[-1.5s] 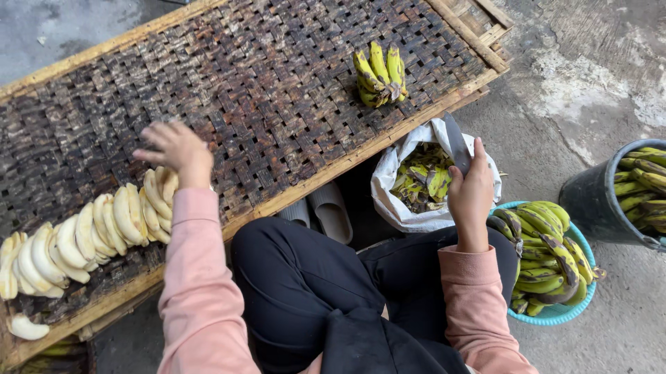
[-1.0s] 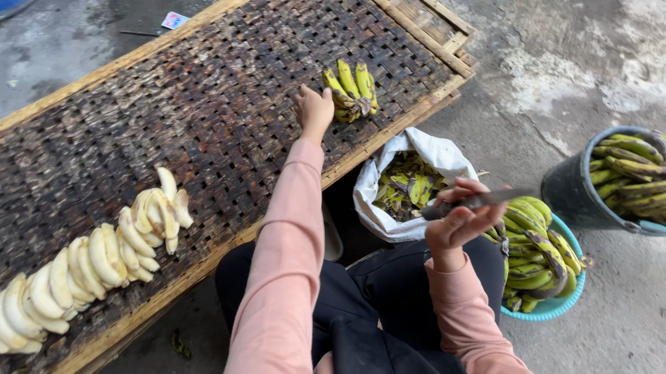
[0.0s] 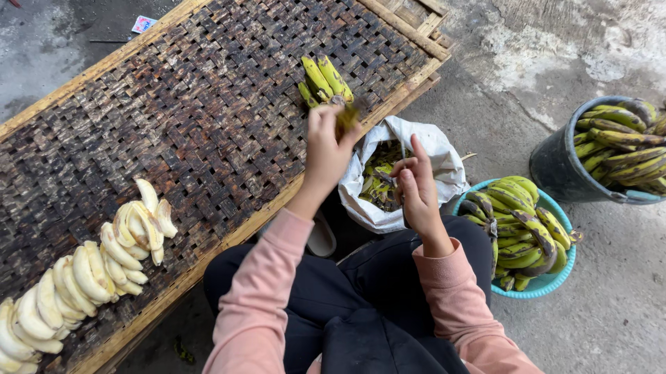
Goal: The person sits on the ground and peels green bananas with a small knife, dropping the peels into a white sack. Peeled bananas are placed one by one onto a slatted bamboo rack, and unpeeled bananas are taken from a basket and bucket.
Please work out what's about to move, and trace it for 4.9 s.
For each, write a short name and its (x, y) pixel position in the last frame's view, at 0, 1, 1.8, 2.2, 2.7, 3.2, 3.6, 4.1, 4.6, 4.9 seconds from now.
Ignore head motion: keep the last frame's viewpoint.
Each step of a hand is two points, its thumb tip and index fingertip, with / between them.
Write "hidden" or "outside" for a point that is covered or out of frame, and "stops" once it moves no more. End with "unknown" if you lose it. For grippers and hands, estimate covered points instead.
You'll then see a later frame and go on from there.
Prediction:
small knife: (389, 181) (406, 184) (399, 160) (414, 160) (396, 167) (390, 172) (418, 182) (393, 200) (425, 149) (414, 160)
single banana: (347, 118) (327, 146) (360, 169) (370, 174) (375, 187) (350, 169) (359, 182) (349, 175) (358, 182) (353, 180)
left hand: (359, 123)/(342, 110) (323, 150)/(316, 128) (362, 168)/(371, 162) (364, 169)/(377, 166) (368, 181)/(379, 186) (357, 168)/(327, 154) (365, 183)/(365, 159) (339, 156)/(352, 147) (350, 161)/(366, 155) (343, 156)/(358, 149)
right hand: (404, 171)/(416, 137) (414, 164)/(399, 172) (399, 168)/(403, 163) (401, 163)/(397, 159) (381, 170)/(376, 172) (371, 184)/(372, 176) (404, 167)/(404, 162) (366, 191)/(370, 172) (408, 156)/(416, 158) (412, 172)/(416, 162)

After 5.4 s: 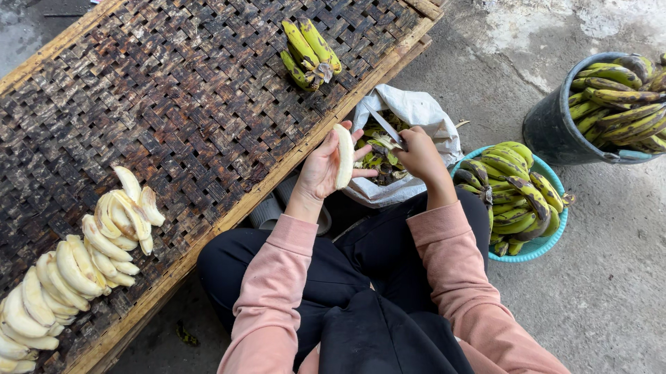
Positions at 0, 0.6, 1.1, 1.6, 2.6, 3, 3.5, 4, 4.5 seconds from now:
small knife: (393, 134) (348, 189) (323, 182) (325, 182) (340, 149) (383, 134) (391, 135) stops
small bunch of green bananas: (309, 55) (309, 55) (309, 55) (309, 55) (309, 55) (309, 55) (309, 55) (319, 46) (327, 56)
single banana: (344, 156) (319, 152) (307, 151) (305, 151) (341, 163) (255, 174) (158, 186) stops
left hand: (333, 132)/(349, 125) (298, 132)/(308, 127) (277, 133)/(290, 125) (273, 132)/(287, 123) (339, 137)/(344, 126) (202, 140)/(197, 143) (282, 72)/(270, 49) (327, 60)/(303, 38) (328, 63)/(324, 36)
right hand: (394, 151)/(398, 138) (353, 183)/(348, 149) (337, 194)/(326, 166) (338, 194)/(324, 166) (352, 169)/(346, 141) (384, 150)/(393, 118) (389, 145)/(401, 115) stops

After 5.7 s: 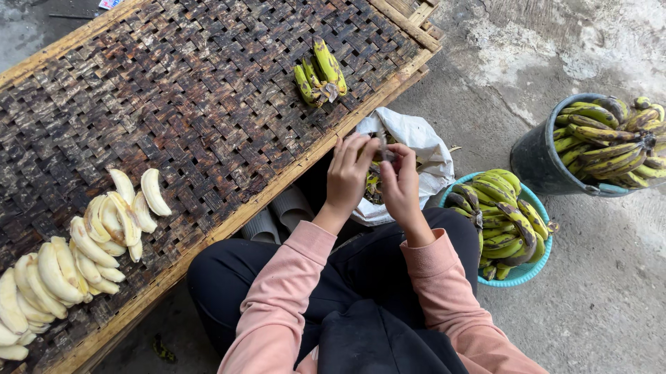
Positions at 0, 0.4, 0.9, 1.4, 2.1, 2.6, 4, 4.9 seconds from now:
small knife: (385, 154) (396, 176) (365, 163) (424, 164) (366, 164) (413, 162) (411, 150) (414, 237)
single banana: (369, 154) (340, 133) (344, 133) (363, 186) (363, 153) (355, 144) (387, 169) (362, 156)
left hand: (369, 156)/(374, 138) (338, 135)/(329, 115) (351, 140)/(347, 126) (355, 184)/(383, 165) (369, 156)/(361, 142) (366, 152)/(346, 133) (383, 163)/(386, 151) (362, 149)/(364, 143)
right hand: (385, 162)/(388, 147) (406, 154)/(390, 160) (370, 181)/(371, 146) (424, 143)/(422, 125) (370, 183)/(374, 146) (421, 147)/(407, 142) (400, 150)/(396, 148) (445, 236)/(443, 194)

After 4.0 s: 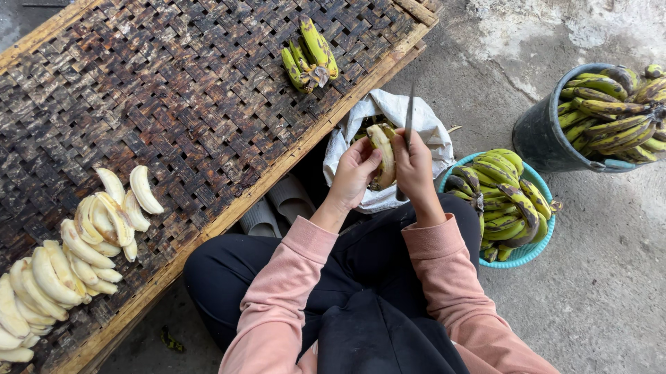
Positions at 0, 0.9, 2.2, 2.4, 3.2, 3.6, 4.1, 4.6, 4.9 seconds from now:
small knife: (407, 135) (408, 237) (389, 140) (393, 137) (402, 133) (413, 126) (440, 118) stops
single banana: (383, 156) (357, 143) (365, 148) (368, 145) (370, 154) (383, 136) (405, 121) stops
left hand: (378, 150)/(381, 137) (356, 136)/(358, 129) (373, 153)/(359, 140) (363, 140)/(364, 132) (363, 147)/(372, 148) (373, 145)/(380, 142) (390, 158)/(375, 136) (403, 151)/(401, 152) (408, 168)/(404, 164)
right hand: (395, 136)/(391, 133) (441, 234)/(438, 191) (374, 135)/(370, 141) (378, 134)/(375, 143) (384, 138)/(380, 126) (390, 131)/(389, 122) (412, 118)/(422, 113) (416, 116)/(427, 113) (418, 115)/(423, 114)

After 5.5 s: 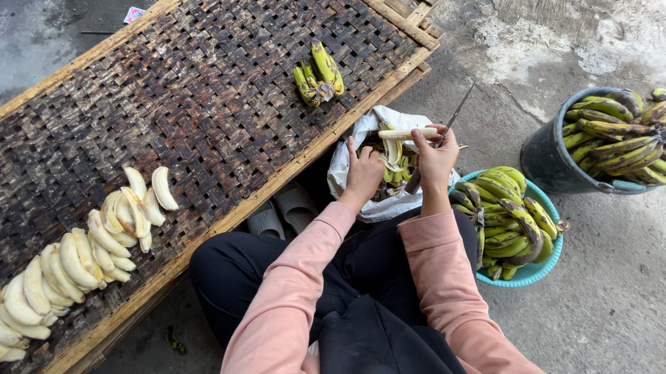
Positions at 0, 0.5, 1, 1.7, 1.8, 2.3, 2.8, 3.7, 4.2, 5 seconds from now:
small knife: (442, 135) (443, 140) (427, 145) (420, 150) (419, 144) (419, 155) (381, 136) (356, 152) (362, 149) (358, 140)
single banana: (407, 133) (410, 131) (384, 127) (365, 119) (373, 123) (356, 124) (328, 131) (335, 118) (353, 139) (350, 138)
left hand: (374, 168)/(378, 165) (393, 159)/(386, 133) (383, 131)/(385, 125) (353, 117)/(362, 108) (361, 119)/(369, 111) (346, 122)/(352, 111) (313, 113)/(325, 106) (313, 93)/(328, 89) (334, 115)/(349, 110) (329, 109)/(344, 108)
right hand: (415, 130)/(426, 129) (423, 129)/(426, 131) (396, 142)/(411, 123) (402, 139)/(406, 133) (395, 138)/(404, 123) (400, 148)/(404, 131) (379, 150)/(383, 121) (367, 170)/(361, 139) (365, 161)/(361, 132) (365, 164)/(358, 135)

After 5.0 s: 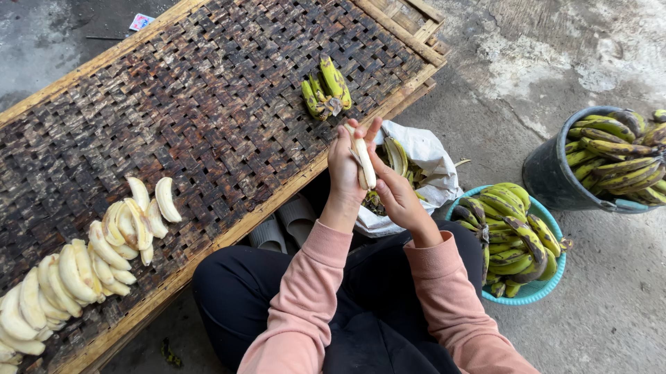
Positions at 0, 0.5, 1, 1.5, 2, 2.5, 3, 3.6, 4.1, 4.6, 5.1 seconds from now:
small knife: (368, 158) (383, 153) (396, 149) (404, 149) (416, 144) (413, 143) (409, 140) (365, 168) (384, 177) (397, 179) (393, 196)
single banana: (362, 157) (375, 164) (316, 170) (227, 195) (120, 225) stops
single banana: hidden hidden hidden hidden hidden (367, 77) (343, 94) (327, 149) (347, 153) (316, 148) (350, 161)
left hand: (339, 125)/(355, 125) (355, 133)/(376, 129) (337, 151)/(334, 146) (119, 187)/(84, 186) (334, 70)/(315, 77) (353, 80)/(346, 65) (357, 106)/(342, 92) (348, 165)/(356, 150) (356, 163)/(352, 143) (302, 150)/(304, 138) (361, 169)/(348, 145)
right hand: (375, 182)/(368, 153) (378, 169)/(375, 139) (395, 167)/(408, 133) (406, 168)/(424, 135) (412, 159)/(430, 135) (410, 159)/(426, 135) (407, 158)/(422, 131) (370, 185)/(372, 154) (392, 159)/(377, 172) (403, 157)/(394, 168) (366, 184)/(365, 174)

